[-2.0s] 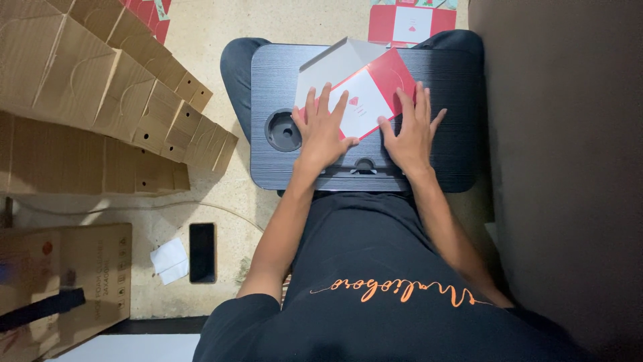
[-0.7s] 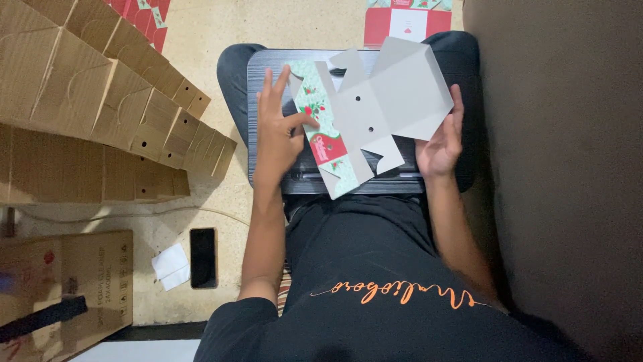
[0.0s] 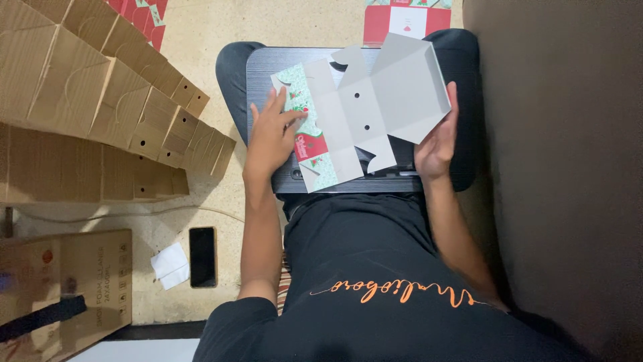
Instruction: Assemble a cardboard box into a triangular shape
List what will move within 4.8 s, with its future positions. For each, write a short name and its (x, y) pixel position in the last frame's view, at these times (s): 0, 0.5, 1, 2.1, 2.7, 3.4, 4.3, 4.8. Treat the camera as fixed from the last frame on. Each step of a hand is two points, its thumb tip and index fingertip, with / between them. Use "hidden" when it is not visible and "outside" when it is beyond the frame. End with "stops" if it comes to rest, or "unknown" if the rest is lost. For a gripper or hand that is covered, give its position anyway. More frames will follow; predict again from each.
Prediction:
red and green printed cardboard box blank: (360, 114) (350, 117) (340, 120) (338, 117) (340, 116) (343, 119) (354, 115) (348, 118)
left hand: (293, 125)/(307, 118) (330, 128)/(326, 97) (366, 127)/(354, 111) (344, 127)/(324, 101) (344, 128)/(325, 102) (347, 125)/(329, 98) (363, 161)/(368, 141) (334, 156)/(336, 142)
right hand: (448, 122)/(452, 87) (393, 143)/(407, 105) (363, 161)/(363, 126) (348, 155)/(357, 114) (350, 122)/(368, 84) (361, 178)/(378, 131) (437, 121)/(450, 97) (410, 123)/(434, 86)

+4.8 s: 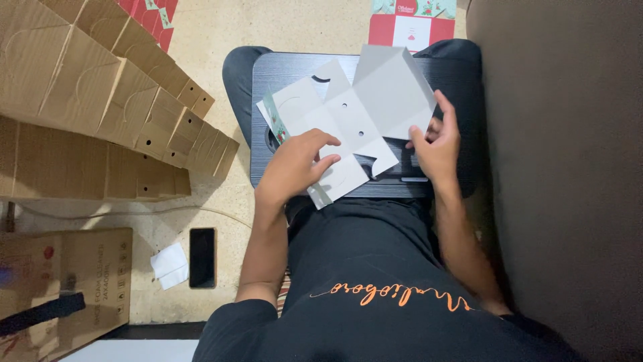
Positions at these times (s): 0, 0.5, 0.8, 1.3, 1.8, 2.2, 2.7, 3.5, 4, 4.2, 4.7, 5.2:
red and green printed cardboard box blank: (352, 122) (346, 100) (348, 102) (351, 100) (357, 91) (359, 88) (356, 88) (360, 89) stops
left hand: (337, 158)/(339, 145) (344, 177)/(349, 162) (347, 186)/(356, 167) (363, 182)/(369, 153) (384, 186)/(393, 148) (391, 172)/(391, 145) (387, 154)/(388, 133) (386, 156)/(391, 139) (378, 159)/(390, 132) stops
right hand: (412, 129)/(437, 92) (440, 69)/(473, 39) (422, 119)/(418, 130) (370, 189)/(375, 192) (393, 176)/(414, 147) (397, 172)/(407, 145) (400, 147)/(402, 136) (377, 176)/(379, 158) (375, 171)/(392, 137) (372, 166)/(391, 130) (375, 180)/(390, 146) (370, 165)/(389, 131)

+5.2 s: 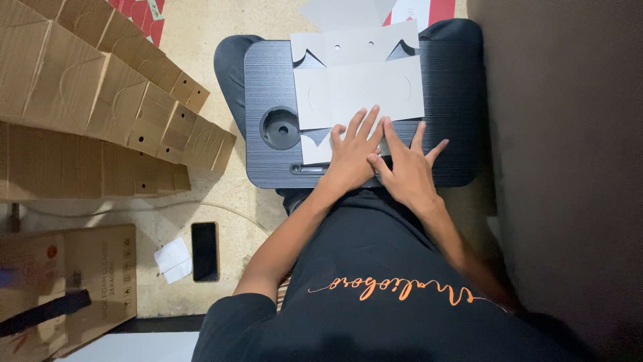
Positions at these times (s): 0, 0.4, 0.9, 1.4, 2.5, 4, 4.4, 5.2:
red and green printed cardboard box blank: (358, 79) (357, 80) (351, 80) (353, 85) (343, 91) (377, 110) (373, 113) (381, 106)
left hand: (377, 150)/(384, 120) (378, 164)/(385, 120) (366, 166)/(368, 110) (363, 162)/(381, 136) (392, 183)/(385, 135) (351, 146)/(354, 137) (341, 146)/(346, 136) (356, 135)/(356, 141)
right hand: (369, 157)/(388, 121) (376, 159)/(394, 124) (388, 149)/(397, 136) (404, 134)/(403, 140) (404, 142)/(403, 115) (402, 182)/(408, 139) (418, 164)/(410, 141) (423, 140)/(466, 121)

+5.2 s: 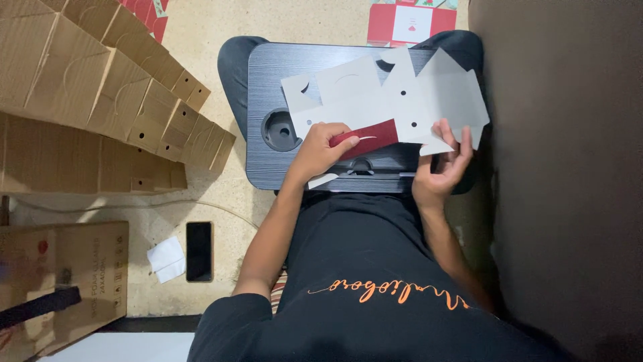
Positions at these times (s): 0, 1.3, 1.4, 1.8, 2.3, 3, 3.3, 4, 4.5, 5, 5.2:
red and green printed cardboard box blank: (384, 111) (390, 112) (390, 112) (390, 111) (389, 109) (405, 131) (399, 131) (398, 132) (394, 132) (393, 135) (397, 130)
left hand: (358, 138)/(358, 144) (370, 148)/(362, 153) (370, 147)/(362, 154) (372, 157)/(365, 155) (371, 159)/(367, 156) (340, 148)/(332, 128) (364, 145)/(360, 131) (372, 159)/(377, 145) (377, 166)/(381, 148) (381, 172)/(384, 144) (377, 171)/(382, 138)
right hand: (424, 146)/(468, 128) (405, 139)/(402, 138) (403, 140)/(400, 139) (396, 141)/(392, 139) (384, 147)/(375, 149) (409, 136)/(409, 131) (395, 141)/(397, 139) (387, 145)/(384, 151) (385, 144)/(380, 152) (387, 144)/(382, 149) (383, 146)/(384, 145)

